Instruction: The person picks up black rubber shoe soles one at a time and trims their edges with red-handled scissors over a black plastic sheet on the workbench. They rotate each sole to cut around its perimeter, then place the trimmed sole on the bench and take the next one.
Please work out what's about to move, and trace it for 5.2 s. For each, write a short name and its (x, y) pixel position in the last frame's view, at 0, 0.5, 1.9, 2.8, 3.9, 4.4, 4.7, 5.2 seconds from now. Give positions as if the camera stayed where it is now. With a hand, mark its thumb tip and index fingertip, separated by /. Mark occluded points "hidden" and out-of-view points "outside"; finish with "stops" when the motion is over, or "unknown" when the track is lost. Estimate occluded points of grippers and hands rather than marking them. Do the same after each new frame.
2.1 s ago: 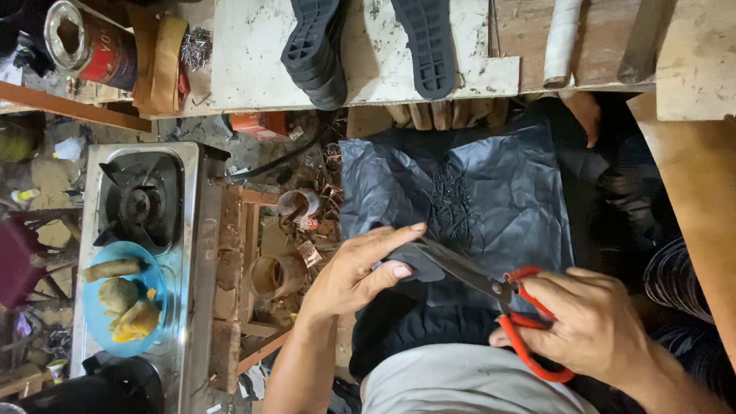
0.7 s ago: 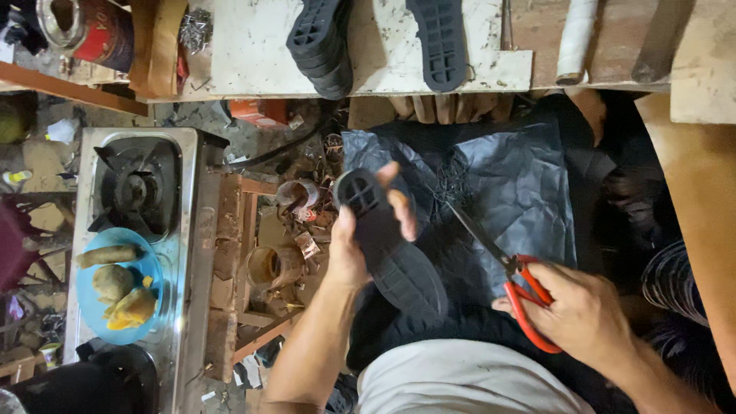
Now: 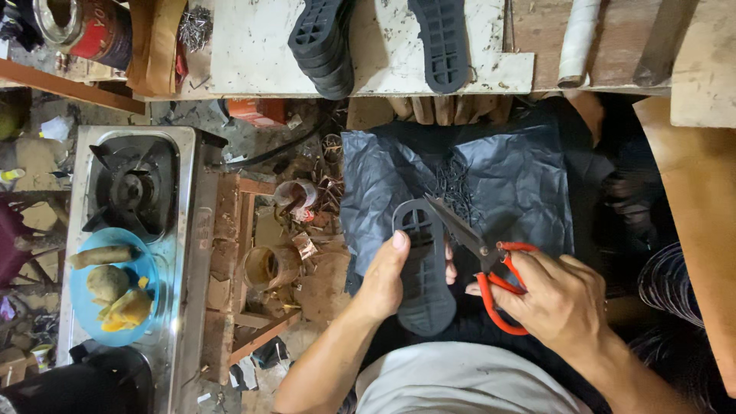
red-handled scissors: (489, 259) (495, 255) (520, 279) (516, 267) (484, 270) (493, 273) (510, 263) (499, 217)
black rubber shoe sole: (422, 267) (417, 282) (395, 299) (397, 204) (368, 240) (383, 241) (389, 233) (374, 193)
left hand: (399, 232)/(444, 245) (410, 240)/(446, 236) (413, 261)/(433, 282) (417, 235)/(400, 213) (406, 240)/(392, 216) (429, 243)/(414, 212) (436, 232)/(423, 205) (416, 193)/(409, 174)
right hand: (477, 289)/(509, 260) (482, 293)/(519, 253) (520, 314)/(549, 269) (497, 300)/(530, 273) (472, 305)/(506, 272) (474, 305)/(515, 272) (494, 301)/(532, 263) (492, 254)/(518, 214)

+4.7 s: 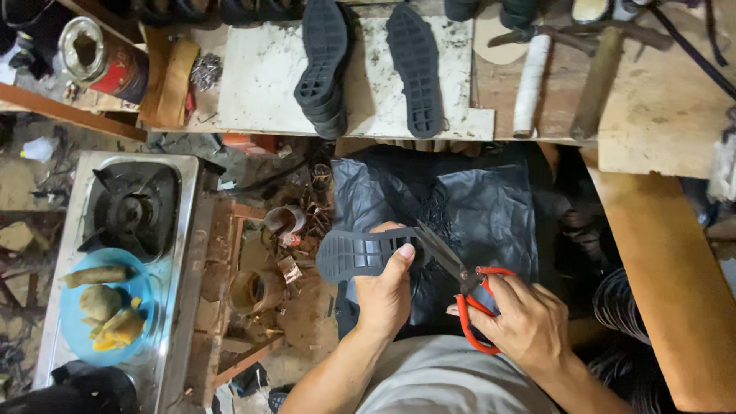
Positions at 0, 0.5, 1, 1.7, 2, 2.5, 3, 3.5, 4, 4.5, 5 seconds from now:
red-handled scissors: (468, 279) (459, 241) (469, 231) (452, 253) (449, 250) (447, 252) (462, 251) (490, 260) (482, 262) (480, 269) (477, 267)
black rubber shoe sole: (368, 253) (356, 218) (339, 198) (321, 45) (320, 41) (316, 49) stops
black rubber shoe sole: (416, 69) (416, 69) (416, 69) (416, 69) (416, 69) (410, 58) (445, 161) (404, 178) (411, 190) (386, 184) (420, 201)
left hand: (407, 252)/(396, 229) (391, 220)/(386, 203) (372, 225)/(370, 203) (314, 77)/(287, 42) (327, 78)/(308, 61) (445, 93)/(407, 52) (429, 153)/(438, 134) (411, 189)/(408, 173) (419, 207)/(418, 179) (397, 191)/(397, 174) (420, 207)/(419, 183)
right hand: (456, 312)/(486, 279) (453, 271)/(473, 238) (465, 260)/(484, 237) (455, 273)/(466, 246) (451, 269)/(465, 246) (451, 268)/(464, 249) (460, 264)/(473, 251) (483, 282)/(483, 264) (472, 289)/(487, 273) (473, 296)/(473, 275) (466, 288)/(479, 284)

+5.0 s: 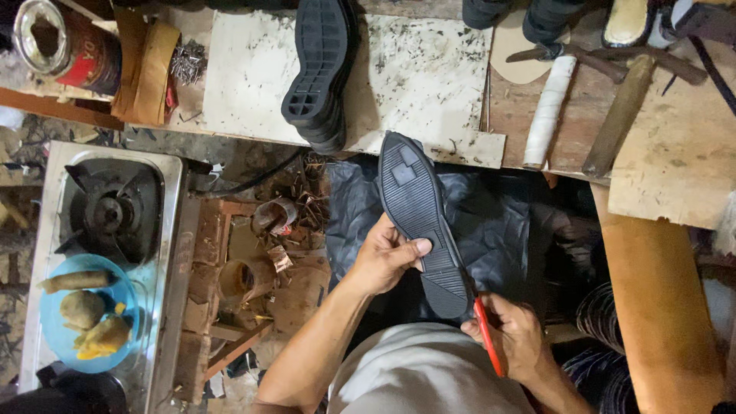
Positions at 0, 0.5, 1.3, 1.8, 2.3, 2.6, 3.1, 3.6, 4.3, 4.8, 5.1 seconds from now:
red-handled scissors: (476, 301) (489, 315) (481, 304) (475, 296) (462, 266) (462, 274) (467, 276) (473, 279) (486, 291) (492, 303) (496, 316)
black rubber shoe sole: (422, 224) (427, 230) (433, 250) (420, 240) (415, 233) (412, 236) (416, 250) (415, 250) (407, 266) (403, 277) (400, 282)
left hand: (423, 244)/(423, 217) (426, 239)/(428, 213) (430, 256)/(431, 233) (407, 230)/(405, 198) (413, 246)/(412, 214) (407, 251)/(410, 219) (411, 263)/(417, 237) (407, 256)/(413, 240) (399, 267)/(407, 257) (396, 278)/(402, 268) (387, 284)/(397, 274)
right hand: (464, 323)/(477, 318) (466, 315)/(469, 309) (458, 318)/(462, 296) (456, 315)/(471, 309) (444, 298)/(474, 260) (447, 305)/(470, 275) (449, 309)/(474, 271) (455, 311)/(482, 274) (476, 332)/(499, 294) (486, 339)/(498, 295) (500, 360)/(513, 314)

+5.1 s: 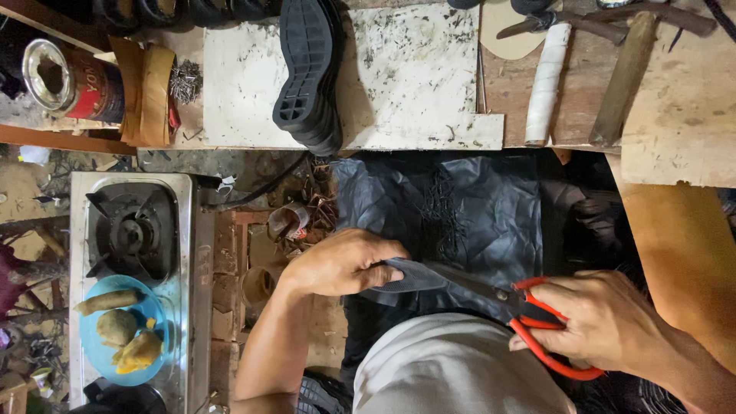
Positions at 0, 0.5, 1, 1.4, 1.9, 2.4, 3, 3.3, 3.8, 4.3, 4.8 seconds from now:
red-handled scissors: (512, 301) (496, 246) (510, 240) (494, 272) (493, 285) (488, 285) (484, 282) (484, 282) (485, 285) (477, 291) (471, 287)
black rubber shoe sole: (408, 276) (457, 266) (426, 222) (401, 211) (390, 219) (391, 225) (404, 236) (410, 237) (409, 246) (429, 240) (411, 241)
left hand: (395, 279)/(405, 268) (436, 270)/(443, 233) (420, 253)/(421, 219) (401, 231)/(392, 198) (394, 243)/(383, 206) (397, 251)/(391, 214) (405, 260)/(404, 224) (407, 262)/(406, 223) (407, 270)/(413, 240) (418, 246)/(424, 222) (411, 239)/(404, 208)
right hand: (519, 346)/(529, 298) (482, 278)/(487, 265) (483, 280)/(494, 258) (481, 317)/(501, 269) (482, 327)/(502, 292) (479, 329)/(497, 294) (472, 325)/(492, 287) (473, 325)/(495, 291) (479, 330)/(499, 293) (465, 300)/(485, 297) (462, 316)/(486, 292)

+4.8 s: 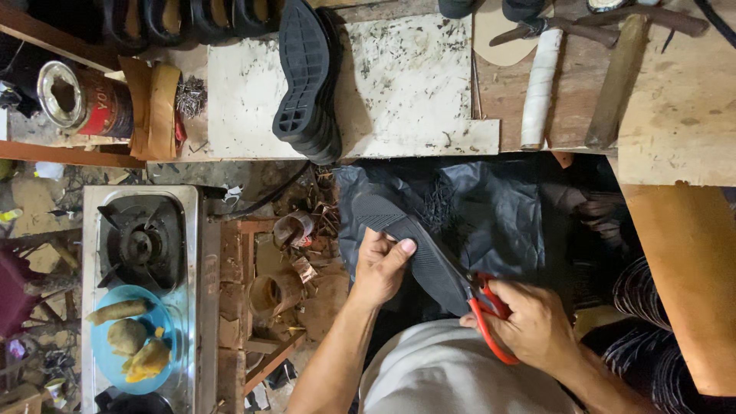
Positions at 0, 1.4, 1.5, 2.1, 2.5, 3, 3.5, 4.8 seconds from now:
red-handled scissors: (473, 290) (485, 286) (486, 284) (475, 278) (493, 292) (503, 301) (498, 303) (461, 254)
black rubber shoe sole: (412, 245) (406, 252) (405, 252) (414, 258) (416, 262) (407, 271) (409, 279) (420, 261)
left hand: (412, 244)/(404, 213) (395, 260)/(406, 236) (396, 258)/(406, 234) (407, 264)/(417, 239) (406, 270)/(418, 243) (396, 280)/(404, 258) (398, 286)/(405, 262) (383, 236)/(428, 230)
right hand: (464, 320)/(488, 295) (480, 330)/(502, 298) (479, 327)/(497, 289) (465, 325)/(488, 276) (486, 339)/(504, 293) (502, 346)/(513, 299) (503, 345)/(514, 296) (452, 283)/(481, 262)

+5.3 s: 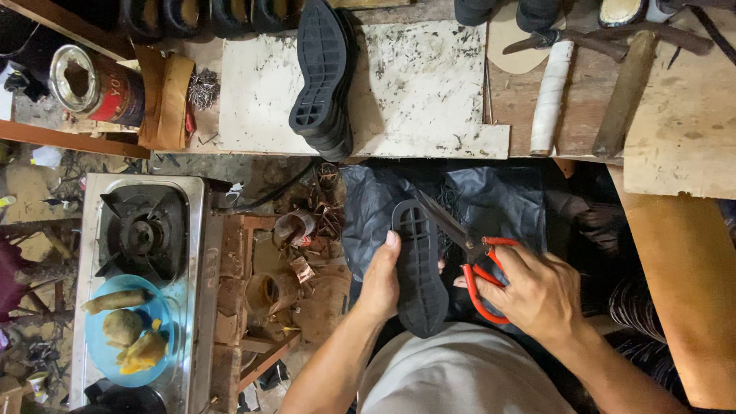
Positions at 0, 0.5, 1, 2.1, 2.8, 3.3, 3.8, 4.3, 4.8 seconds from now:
red-handled scissors: (474, 251) (489, 260) (497, 273) (491, 286) (488, 285) (652, 147) (666, 125) (668, 116) (668, 116)
black rubber shoe sole: (419, 267) (396, 283) (391, 292) (277, 64) (319, 62) (328, 57) (348, 101) (368, 143) (386, 183)
stack of black rubber soles: (329, 98) (329, 98) (329, 98) (329, 98) (329, 98) (334, 102) (356, 75) (361, 70) (391, 161)
left hand: (391, 233)/(431, 242) (389, 238)/(416, 273) (398, 252)/(411, 292) (251, 110)/(225, 94) (283, 67)/(286, 54) (337, 63)/(335, 79) (370, 97)/(340, 38) (380, 81)/(351, 47) (398, 177)/(398, 148)
right hand: (462, 281)/(494, 252) (485, 292)/(507, 253) (501, 305)/(516, 261) (493, 314)/(504, 286) (487, 308)/(496, 280) (629, 176)/(665, 171) (647, 158)/(686, 144) (500, 259)/(512, 239) (428, 244)/(453, 202)

